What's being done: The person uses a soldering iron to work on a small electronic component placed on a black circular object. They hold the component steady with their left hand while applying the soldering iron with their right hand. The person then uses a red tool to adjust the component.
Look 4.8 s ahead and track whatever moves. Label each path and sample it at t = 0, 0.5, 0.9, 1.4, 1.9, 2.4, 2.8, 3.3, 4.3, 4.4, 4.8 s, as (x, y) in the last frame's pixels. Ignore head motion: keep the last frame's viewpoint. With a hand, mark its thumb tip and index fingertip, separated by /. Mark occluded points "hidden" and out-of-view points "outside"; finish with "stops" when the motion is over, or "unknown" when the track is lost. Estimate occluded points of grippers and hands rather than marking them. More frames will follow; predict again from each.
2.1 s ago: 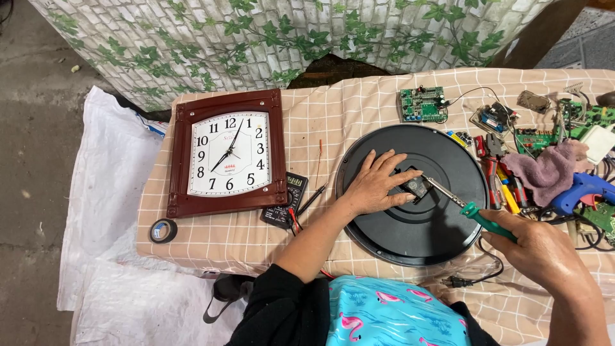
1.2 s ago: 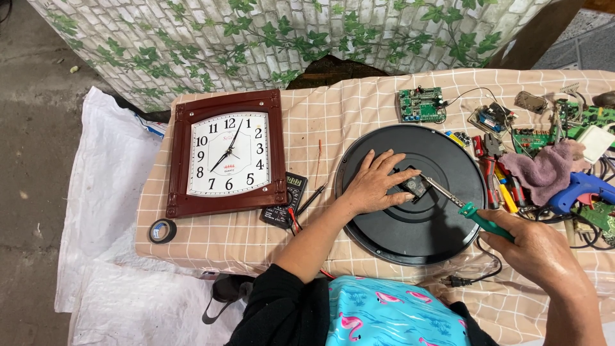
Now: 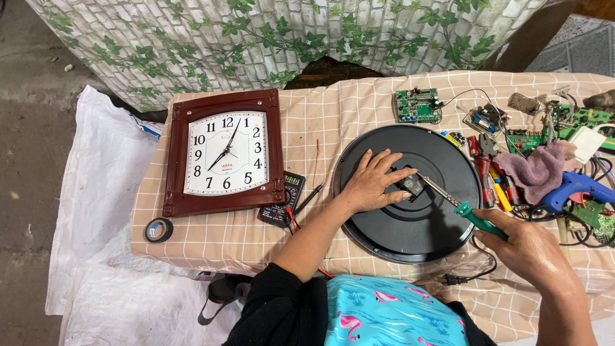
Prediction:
green-handled soldering iron: (464, 210) (464, 210) (464, 211) (463, 211) (463, 212) (463, 211) (514, 184) (522, 179) (493, 172) stops
right hand: (480, 237)/(476, 215) (479, 236)/(475, 214) (477, 236)/(474, 216) (477, 237)/(475, 216) (476, 237)/(475, 216) (476, 235)/(475, 214) (522, 217)/(528, 188) (526, 199)/(539, 182) (496, 188)/(505, 176) (496, 187)/(506, 176) (492, 188)/(500, 181)

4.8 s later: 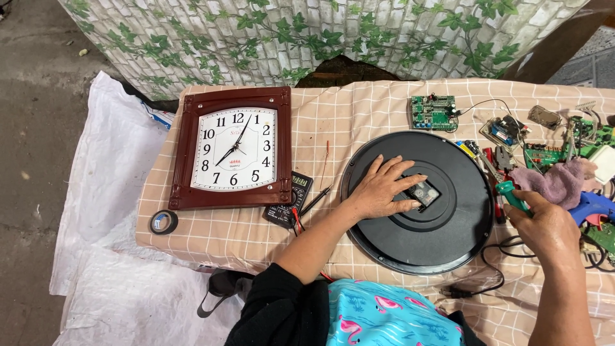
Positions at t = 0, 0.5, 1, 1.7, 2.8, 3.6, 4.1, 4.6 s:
green-handled soldering iron: (505, 188) (502, 190) (502, 190) (502, 191) (501, 192) (488, 205) (481, 208) (482, 210)
right hand: (506, 205)/(515, 197) (503, 209)/(512, 197) (502, 209)/(512, 197) (500, 210)/(511, 199) (500, 211)/(510, 199) (495, 229)/(500, 212) (489, 232)/(493, 215) (491, 235)/(493, 217)

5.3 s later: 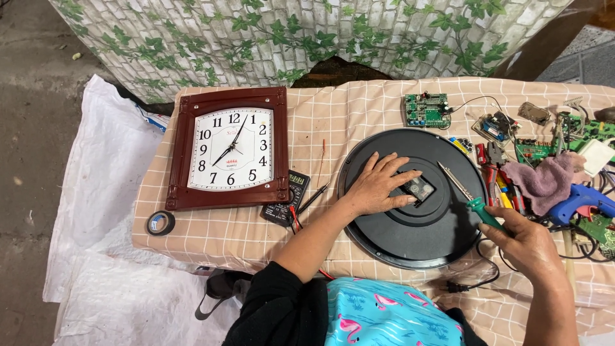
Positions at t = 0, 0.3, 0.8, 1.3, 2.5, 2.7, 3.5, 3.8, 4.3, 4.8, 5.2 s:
green-handled soldering iron: (476, 205) (474, 204) (462, 200) (498, 185) (492, 177) (492, 178) (491, 180) (491, 180) (490, 181) (490, 186) (491, 188)
right hand: (484, 229)/(485, 214) (481, 228)/(483, 213) (467, 222)/(470, 206) (498, 204)/(508, 191) (492, 194)/(501, 184) (492, 195)/(501, 184) (490, 197)/(499, 185) (490, 198)/(499, 185) (489, 199)/(498, 187) (489, 204)/(499, 193) (490, 207)/(499, 196)

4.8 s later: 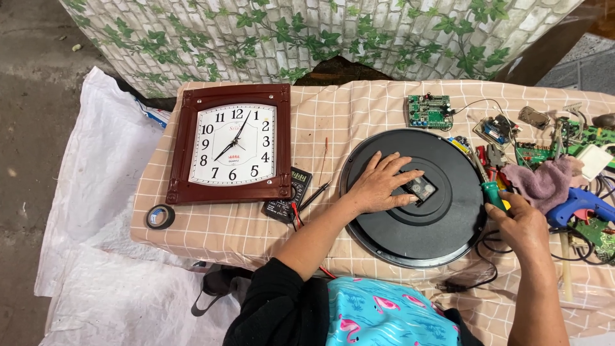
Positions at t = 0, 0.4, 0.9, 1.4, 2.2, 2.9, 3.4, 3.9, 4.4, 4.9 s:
green-handled soldering iron: (490, 188) (491, 190) (492, 195) (493, 194) (490, 195) (542, 191) (526, 193) (517, 185) (511, 179) (507, 177)
right hand: (489, 205)/(499, 195) (490, 208)/(499, 198) (492, 213)/(501, 202) (493, 215)/(501, 200) (494, 221)/(502, 200) (541, 208)/(554, 197) (526, 212)/(544, 197) (516, 200)/(531, 190) (511, 194)/(523, 183) (505, 194)/(518, 180)

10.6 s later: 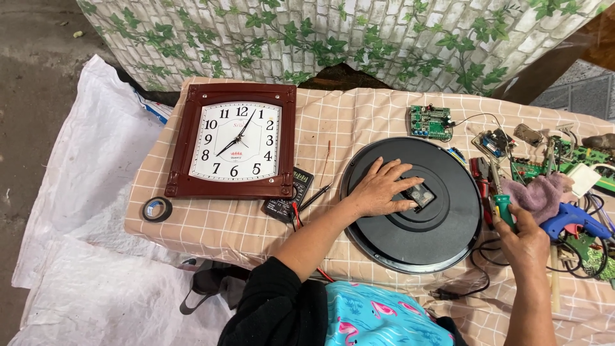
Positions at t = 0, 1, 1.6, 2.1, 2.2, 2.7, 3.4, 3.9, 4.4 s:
green-handled soldering iron: (502, 201) (457, 204) (461, 206) (462, 207) (462, 208) (462, 209) (461, 211) (462, 215) (454, 216)
right hand: (498, 217)/(509, 207) (461, 228)/(466, 209) (468, 231)/(472, 214) (468, 230)/(473, 215) (467, 231)/(474, 214) (468, 232)/(474, 216) (466, 234)/(473, 218) (466, 241)/(472, 224) (460, 244)/(463, 225)

